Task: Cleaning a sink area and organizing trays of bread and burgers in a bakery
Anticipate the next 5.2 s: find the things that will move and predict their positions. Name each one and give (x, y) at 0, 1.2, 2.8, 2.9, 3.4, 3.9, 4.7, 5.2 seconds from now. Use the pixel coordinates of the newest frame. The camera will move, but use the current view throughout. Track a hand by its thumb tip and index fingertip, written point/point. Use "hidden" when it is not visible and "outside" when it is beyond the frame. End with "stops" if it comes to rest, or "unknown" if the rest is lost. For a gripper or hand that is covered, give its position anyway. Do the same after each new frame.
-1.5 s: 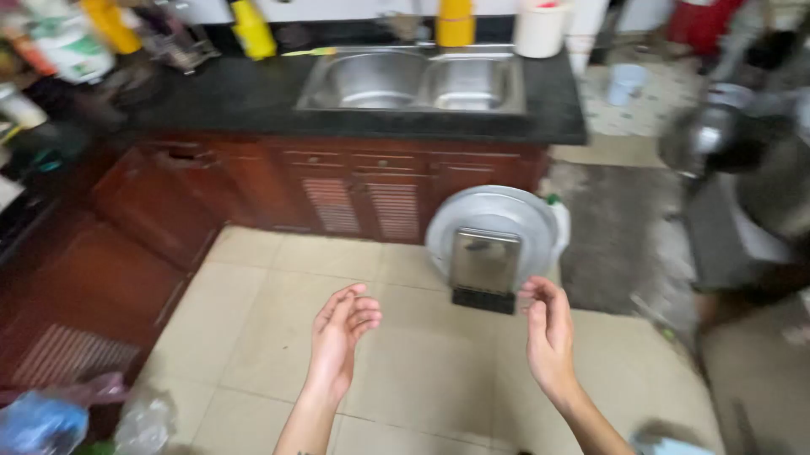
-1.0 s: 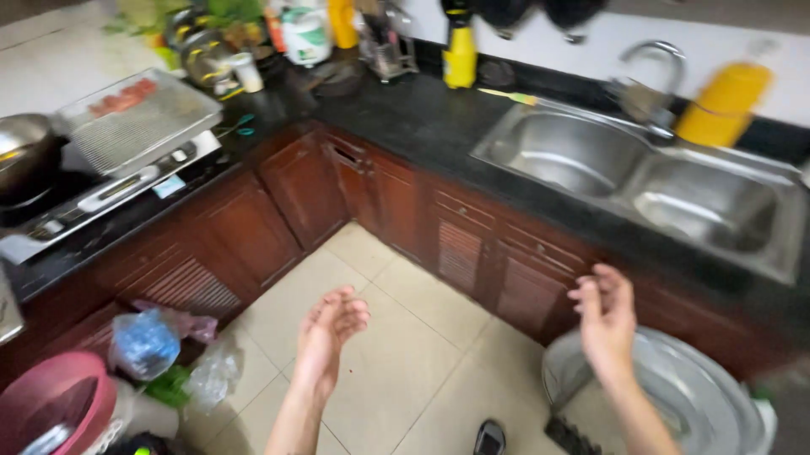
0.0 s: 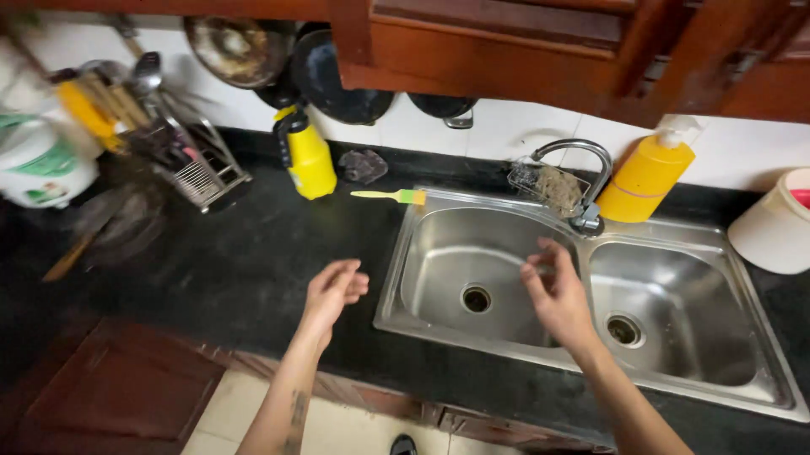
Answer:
yellow basting brush with green band: (392, 196) (393, 206) hidden (537, 228) (500, 269) (527, 283) (530, 285) (547, 277)
chrome gooseneck faucet: (595, 158) (595, 158) (610, 168) (614, 163) (570, 192) (563, 195) (632, 143) (632, 143)
left hand: (352, 269)/(358, 265) (384, 216)/(388, 204) (514, 165)/(503, 155) (498, 180)/(486, 173) (510, 259)/(497, 254) (532, 259)/(524, 260) (525, 248)/(517, 251) (546, 234)/(544, 247)
right hand: (525, 268)/(540, 243) (541, 306)/(545, 295) (596, 192)/(579, 184) (598, 190)/(588, 187) (579, 225)/(581, 227) (567, 235)/(570, 228) (524, 255)/(517, 260) (539, 241)/(524, 249)

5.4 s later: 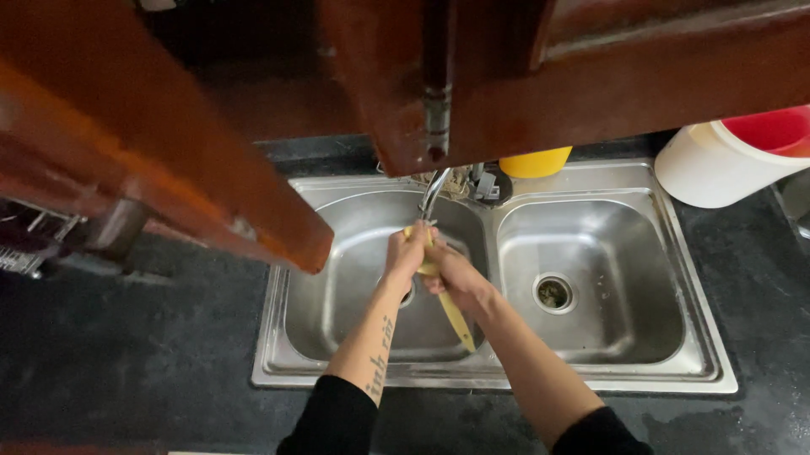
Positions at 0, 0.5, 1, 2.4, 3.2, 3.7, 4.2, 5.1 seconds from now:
left hand: (433, 225)/(438, 233) (436, 229)/(442, 244) (453, 237)/(451, 243) (417, 223)/(428, 242) (448, 234)/(446, 242) (433, 224)/(436, 242) (420, 226)/(431, 245) (429, 230)/(432, 239)
right hand: (427, 231)/(415, 251) (423, 240)/(418, 252) (436, 235)/(424, 256) (433, 233)/(421, 251) (451, 236)/(435, 259) (443, 231)/(428, 257) (434, 241)/(422, 258) (426, 240)/(416, 253)

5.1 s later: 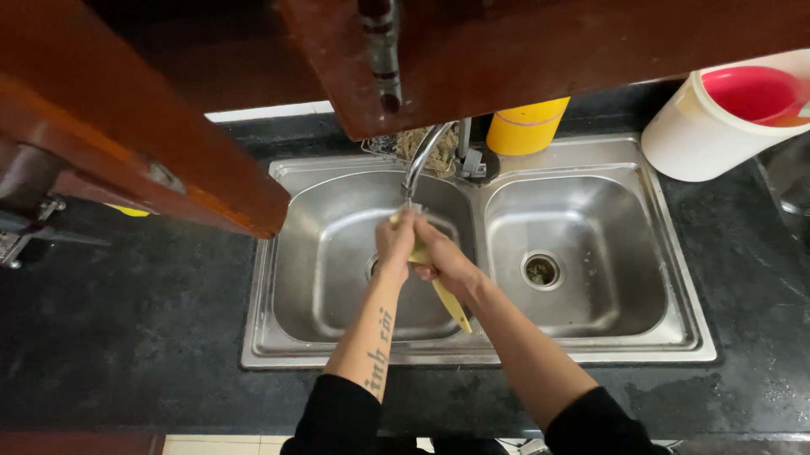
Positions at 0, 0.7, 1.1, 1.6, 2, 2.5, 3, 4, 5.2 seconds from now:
left hand: (418, 212)/(421, 220) (413, 208)/(433, 221) (410, 207)/(418, 222) (412, 208)/(416, 216) (431, 221)/(428, 218) (436, 217)/(430, 222) (395, 200)/(419, 213) (427, 206)/(425, 218) (422, 210)/(420, 218)
right hand: (414, 221)/(405, 235) (408, 221)/(406, 236) (406, 219)/(401, 237) (412, 218)/(404, 235) (438, 201)/(410, 241) (444, 202)/(407, 228) (441, 209)/(406, 216) (428, 209)/(413, 230) (424, 208)/(408, 235)

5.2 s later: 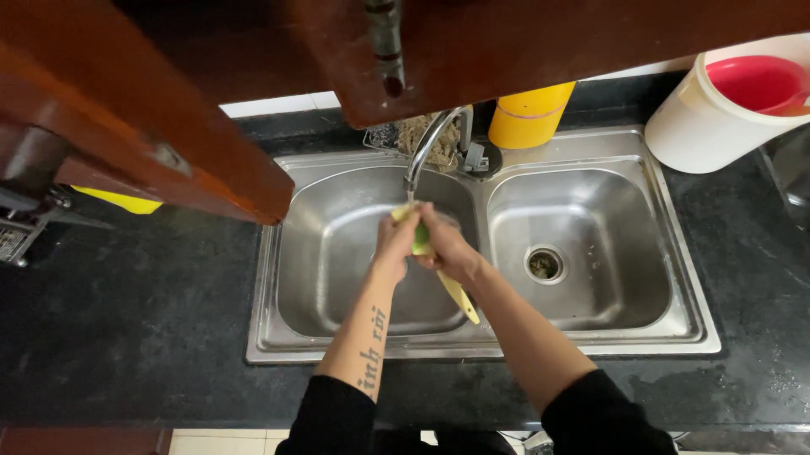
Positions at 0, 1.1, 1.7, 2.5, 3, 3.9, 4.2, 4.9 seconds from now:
left hand: (423, 204)/(421, 212) (412, 202)/(419, 209) (411, 195)/(422, 209) (429, 198)/(432, 214) (447, 207)/(438, 215) (412, 200)/(432, 223) (423, 202)/(423, 212) (417, 190)/(421, 205)
right hand: (425, 202)/(409, 229) (413, 207)/(404, 228) (410, 204)/(403, 227) (441, 199)/(419, 224) (447, 202)/(422, 227) (420, 212)/(409, 229) (423, 209)/(415, 221) (420, 197)/(407, 223)

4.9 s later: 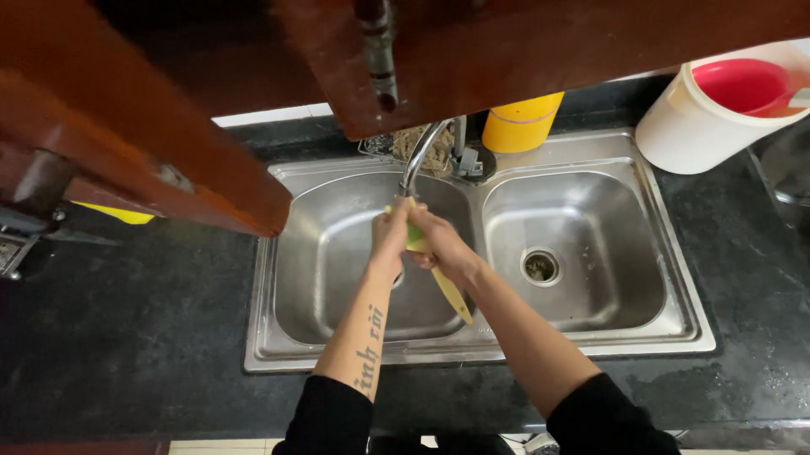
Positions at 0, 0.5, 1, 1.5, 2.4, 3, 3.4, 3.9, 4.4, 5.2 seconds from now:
yellow basting brush with green band: (429, 259) (431, 260) (439, 259) (439, 261) (437, 248) (443, 246) (438, 246) stops
left hand: (413, 195)/(418, 210) (418, 209)/(420, 213) (432, 209)/(433, 217) (435, 206)/(435, 218) (402, 197)/(420, 216) (427, 200)/(427, 207) (425, 202)/(430, 208) (389, 196)/(422, 216) (396, 208)/(409, 223) (384, 209)/(398, 217)
right hand: (416, 203)/(404, 228) (419, 206)/(405, 233) (436, 202)/(413, 231) (427, 206)/(413, 232) (428, 193)/(411, 225) (434, 193)/(419, 223) (422, 199)/(415, 232) (415, 209)/(411, 232) (420, 203)/(406, 236) (430, 215)/(421, 239)

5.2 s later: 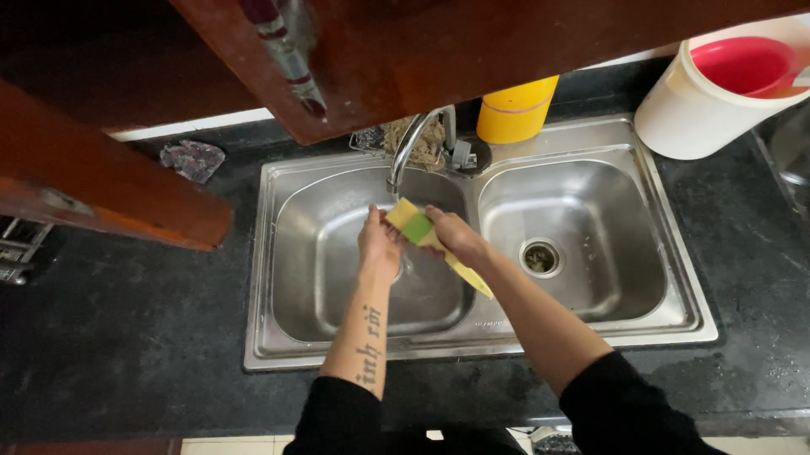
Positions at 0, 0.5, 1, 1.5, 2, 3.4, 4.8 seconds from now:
left hand: (379, 204)/(394, 211) (410, 203)/(416, 214) (426, 212)/(427, 217) (388, 203)/(416, 210) (382, 207)/(398, 218) (397, 210)/(417, 221) (395, 203)/(408, 218)
right hand: (425, 208)/(417, 233) (411, 218)/(410, 225) (425, 203)/(414, 229) (406, 231)/(401, 227) (399, 232)/(397, 220) (430, 212)/(419, 231) (404, 217)/(402, 227)

